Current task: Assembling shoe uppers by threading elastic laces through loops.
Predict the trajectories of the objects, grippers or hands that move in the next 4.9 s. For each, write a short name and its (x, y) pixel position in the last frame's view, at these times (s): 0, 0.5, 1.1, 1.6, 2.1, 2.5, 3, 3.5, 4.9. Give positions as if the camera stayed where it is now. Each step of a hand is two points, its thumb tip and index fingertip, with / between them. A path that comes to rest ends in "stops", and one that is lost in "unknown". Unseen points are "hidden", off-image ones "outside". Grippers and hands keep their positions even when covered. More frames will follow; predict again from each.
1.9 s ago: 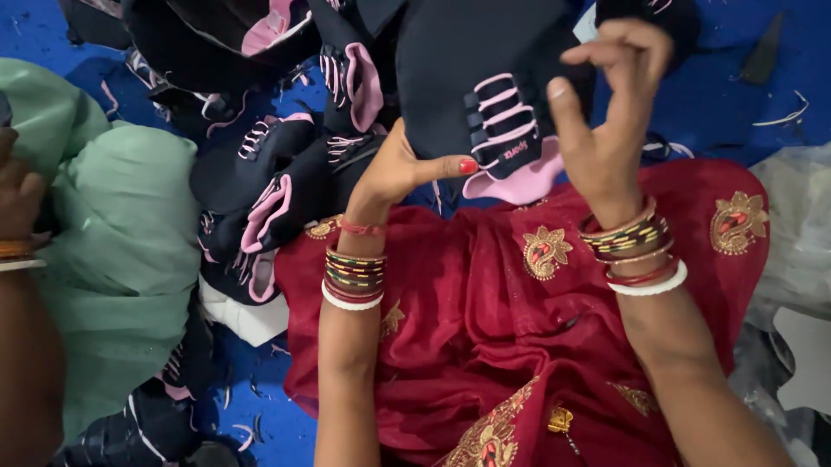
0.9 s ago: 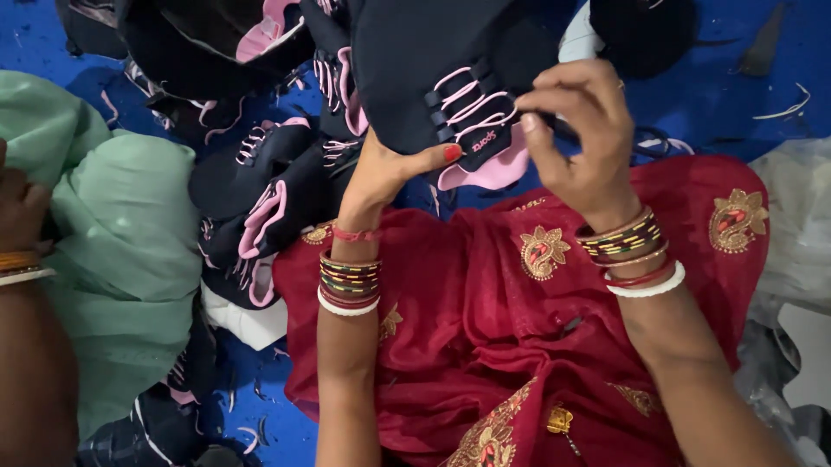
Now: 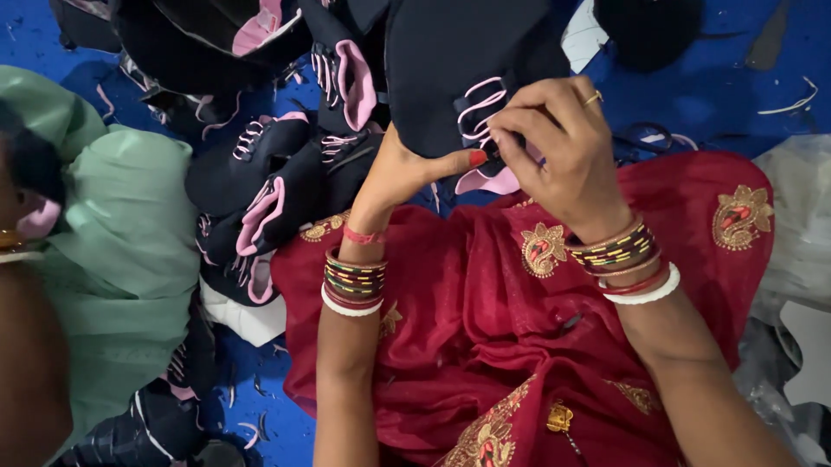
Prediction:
navy shoe upper with pink laces: (474, 80) (473, 79) (478, 87) (482, 92) (490, 93) (479, 89) (476, 97) (463, 90) (507, 119)
left hand: (478, 160)/(467, 106) (478, 147)/(470, 119) (473, 146)/(467, 121) (478, 146)/(472, 126) (471, 136)/(471, 137) (465, 123)/(467, 124) (461, 125)/(460, 116) (443, 116)/(447, 109) (439, 132)/(429, 87)
right hand: (495, 128)/(499, 121) (495, 131)/(495, 124) (516, 107)/(528, 104) (517, 101)/(522, 88) (490, 117)/(497, 108) (489, 130)/(490, 117) (535, 93)/(535, 94) (522, 115)/(527, 108) (602, 61)/(564, 61)

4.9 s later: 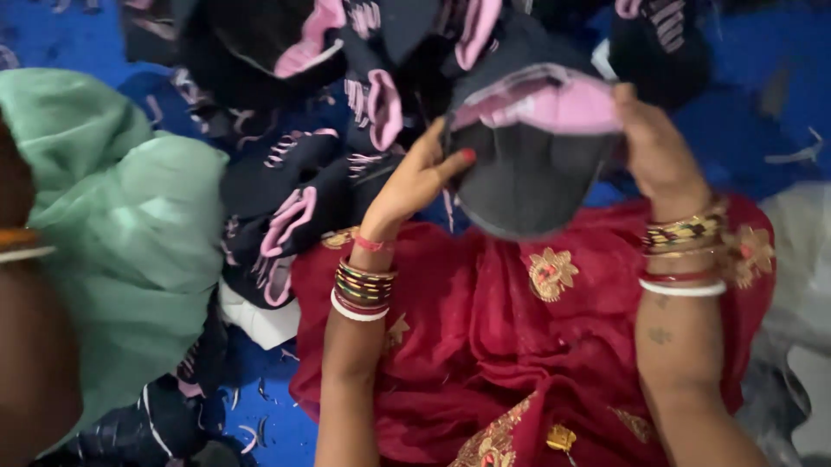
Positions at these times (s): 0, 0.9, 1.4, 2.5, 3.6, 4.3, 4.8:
navy shoe upper with pink laces: (390, 26) outside (571, 105) (544, 117) hidden hidden hidden
left hand: (468, 150)/(462, 110) (415, 0)/outside (482, 150)/(467, 80) (486, 149)/(496, 124) (279, 27)/outside (448, 77)/(468, 43) (494, 184)/(496, 138)
right hand: (623, 97)/(588, 95) (571, 115)/(563, 108) (601, 127)/(602, 87) (639, 91)/(578, 98) (578, 110)/(562, 113) (577, 150)/(589, 76) (592, 116)/(605, 73)

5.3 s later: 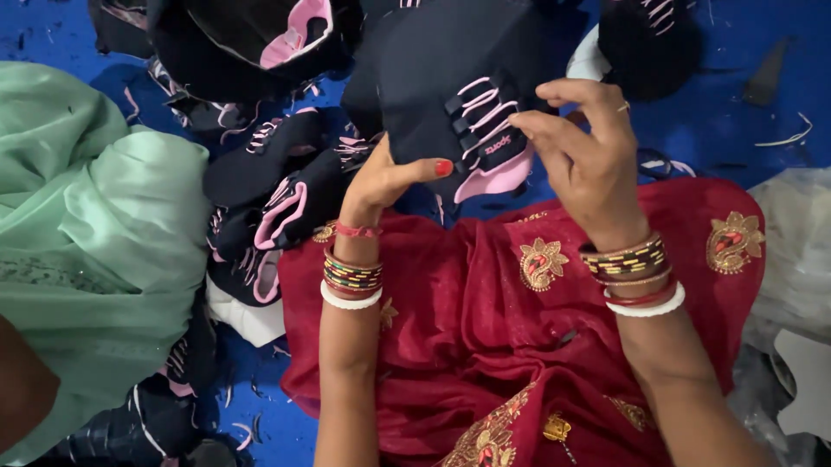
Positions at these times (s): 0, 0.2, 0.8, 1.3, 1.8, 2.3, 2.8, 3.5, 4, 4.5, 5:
navy shoe upper with pink laces: (465, 91) (465, 92) (466, 94) (464, 96) (483, 101) (479, 105) (482, 108) (490, 109) stops
left hand: (442, 168)/(447, 121) (445, 170)/(450, 137) (464, 172)/(456, 116) (458, 164)/(452, 114) (474, 173)/(465, 117) (471, 172)/(464, 123) (479, 174)/(473, 138) (485, 170)/(477, 149) (487, 169)/(487, 154) (477, 150)/(478, 136) (480, 155)/(480, 145)
right hand: (527, 128)/(523, 119) (523, 133)/(517, 118) (537, 119)/(543, 113) (514, 140)/(518, 116) (503, 138)/(513, 130) (519, 134)/(526, 125) (525, 136)/(534, 134) (506, 152)/(513, 144) (506, 153)/(490, 141) (519, 129)/(525, 119) (525, 126)/(527, 115)

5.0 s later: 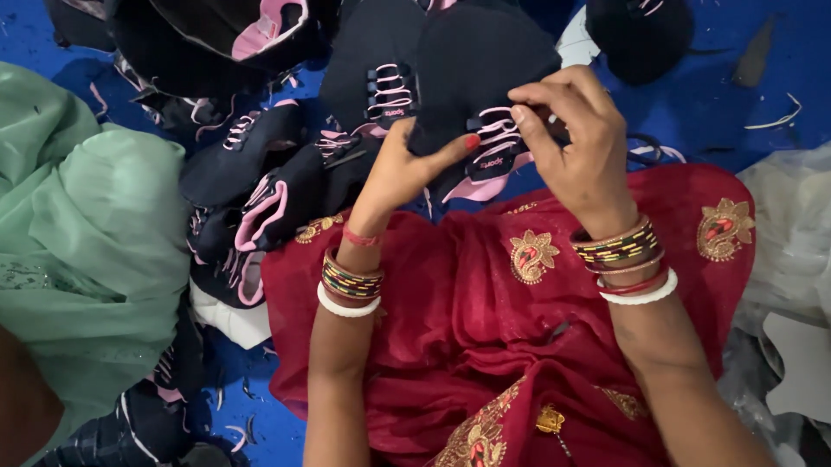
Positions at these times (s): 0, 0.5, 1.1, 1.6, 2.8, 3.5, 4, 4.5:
navy shoe upper with pink laces: (483, 97) (495, 103) (486, 103) (480, 101) (468, 85) (470, 78) (480, 87) (499, 63)
left hand: (471, 143)/(470, 132) (487, 158)/(479, 150) (471, 136)/(474, 134) (469, 128)/(468, 127) (455, 106)/(457, 113) (454, 115)/(451, 106) (416, 91)/(436, 91) (427, 107)/(439, 81)
right hand: (517, 111)/(518, 99) (496, 117)/(506, 111) (486, 138)/(496, 109) (496, 126)/(506, 106) (500, 126)/(491, 108) (561, 79)/(570, 55) (567, 67)/(559, 73) (589, 70)/(576, 39)

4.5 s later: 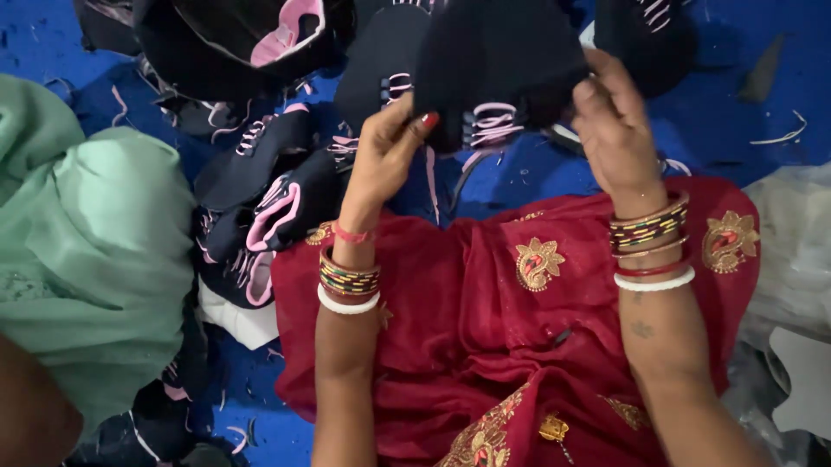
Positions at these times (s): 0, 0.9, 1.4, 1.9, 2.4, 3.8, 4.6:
navy shoe upper with pink laces: (500, 78) (502, 103) hidden hidden hidden hidden hidden
navy shoe upper with pink laces: (241, 42) (241, 42) (241, 42) (211, 8) (488, 43) (452, 73) (490, 79)
left hand: (430, 119)/(443, 94) (460, 138)/(446, 90) (141, 37)/outside (292, 23)/outside (427, 111)/(442, 73) (426, 138)/(421, 122) (436, 144)/(434, 103)
right hand: (585, 84)/(572, 56) (567, 106)/(571, 48) (563, 99)/(548, 79) (542, 115)/(532, 96) (602, 53)/(564, 55) (583, 79)/(595, 69) (565, 93)/(573, 48)

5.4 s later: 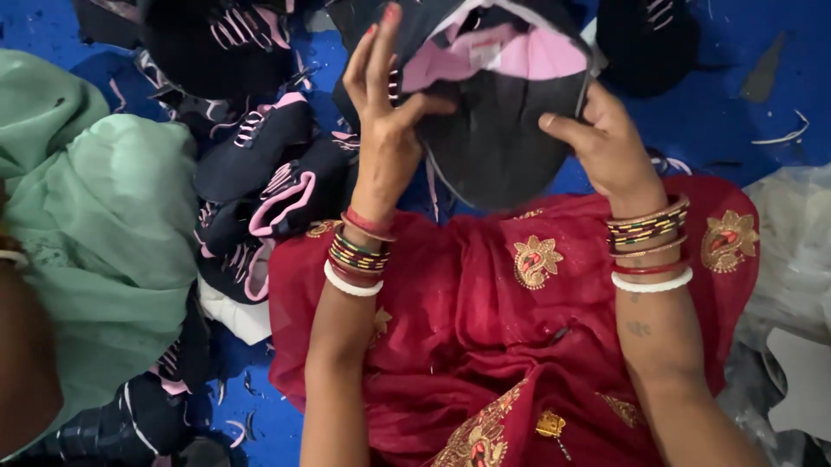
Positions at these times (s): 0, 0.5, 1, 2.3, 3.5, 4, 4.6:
navy shoe upper with pink laces: (500, 93) (474, 126) hidden hidden hidden hidden hidden
navy shoe upper with pink laces: (348, 78) (348, 78) (348, 78) (514, 103) (495, 120) (496, 108) (472, 100)
left hand: (429, 102)/(443, 102) (430, 140)/(440, 133) (95, 0)/outside (451, 110)/(463, 85) (455, 190)/(459, 136) (468, 191)/(463, 111) (460, 179)/(458, 119)
right hand: (548, 117)/(543, 70) (609, 92)/(564, 81) (580, 76)/(557, 79) (627, 55)/(599, 71) (646, 55)/(650, 52) (547, 106)/(551, 69) (516, 145)/(514, 133)

